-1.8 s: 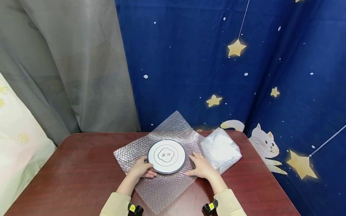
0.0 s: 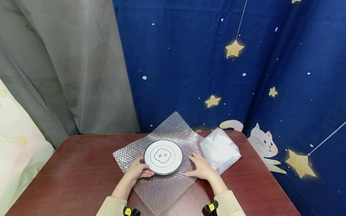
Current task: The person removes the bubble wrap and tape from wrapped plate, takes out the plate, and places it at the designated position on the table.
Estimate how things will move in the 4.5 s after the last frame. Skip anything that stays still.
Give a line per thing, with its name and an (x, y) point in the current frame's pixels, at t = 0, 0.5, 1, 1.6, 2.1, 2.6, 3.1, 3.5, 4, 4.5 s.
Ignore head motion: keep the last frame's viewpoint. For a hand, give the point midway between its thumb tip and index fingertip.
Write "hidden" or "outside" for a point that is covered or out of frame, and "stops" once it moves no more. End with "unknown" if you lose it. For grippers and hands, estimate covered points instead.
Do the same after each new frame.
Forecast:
white plate with dark blue rim: (163, 157) (157, 156) (148, 155) (137, 153) (128, 152) (119, 152) (112, 154) (106, 154) (99, 155) (94, 157)
left hand: (143, 163) (136, 162) (127, 162) (116, 162) (107, 163) (99, 165) (94, 168) (90, 169) (85, 171) (81, 174)

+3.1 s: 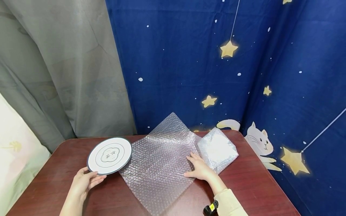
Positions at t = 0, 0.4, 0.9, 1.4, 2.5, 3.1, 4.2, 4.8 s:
white plate with dark blue rim: (110, 156) (104, 157) (97, 158) (92, 159) (86, 163) (87, 164) (87, 164) (88, 168)
left hand: (91, 171) (88, 172) (82, 174) (78, 177) (74, 182) (75, 182) (76, 180) (72, 184)

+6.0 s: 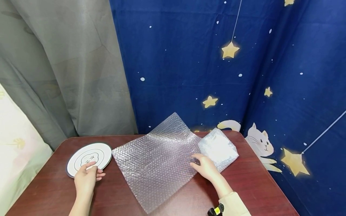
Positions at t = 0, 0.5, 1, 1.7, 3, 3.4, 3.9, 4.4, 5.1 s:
left hand: (91, 165) (106, 159) (125, 158) (147, 154) (187, 161) (195, 164) (204, 168) (209, 171) (211, 169)
right hand: (188, 160) (198, 156) (210, 153) (226, 145) (234, 142) (233, 142) (233, 143) (232, 144) (231, 148)

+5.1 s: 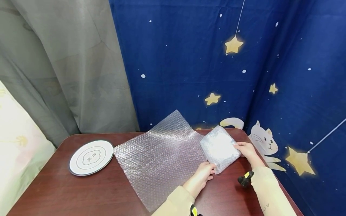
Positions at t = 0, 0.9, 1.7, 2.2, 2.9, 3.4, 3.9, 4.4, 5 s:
bubble-wrapped plate: (221, 149) (220, 148) (222, 149) (223, 150) (225, 151) (231, 150) (235, 149) (235, 147) (220, 146)
left hand: (213, 167) (217, 163) (217, 163) (217, 162) (219, 164) (223, 163) (225, 162) (223, 161) (207, 160)
right hand: (233, 146) (233, 148) (235, 150) (236, 153) (239, 155) (246, 155) (251, 155) (251, 155) (236, 153)

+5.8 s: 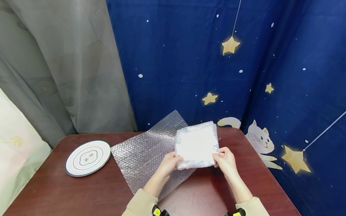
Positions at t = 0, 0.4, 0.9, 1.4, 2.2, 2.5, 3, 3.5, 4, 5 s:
bubble-wrapped plate: (197, 146) (185, 147) (174, 151) (169, 154) (168, 155) (168, 155) stops
left hand: (181, 159) (167, 162) (157, 164) (151, 167) (148, 168) (149, 166) (146, 168) (144, 166) (145, 158) (145, 158)
right hand: (212, 154) (200, 157) (189, 160) (182, 164) (180, 165) (180, 166) (180, 165) (181, 165) (182, 160) (173, 143)

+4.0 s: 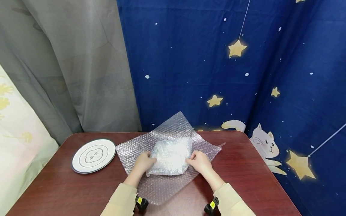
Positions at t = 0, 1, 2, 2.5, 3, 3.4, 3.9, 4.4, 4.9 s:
right hand: (186, 161) (177, 144) (172, 149) (171, 148) (171, 148) (171, 148) (173, 145) (179, 144) (179, 146)

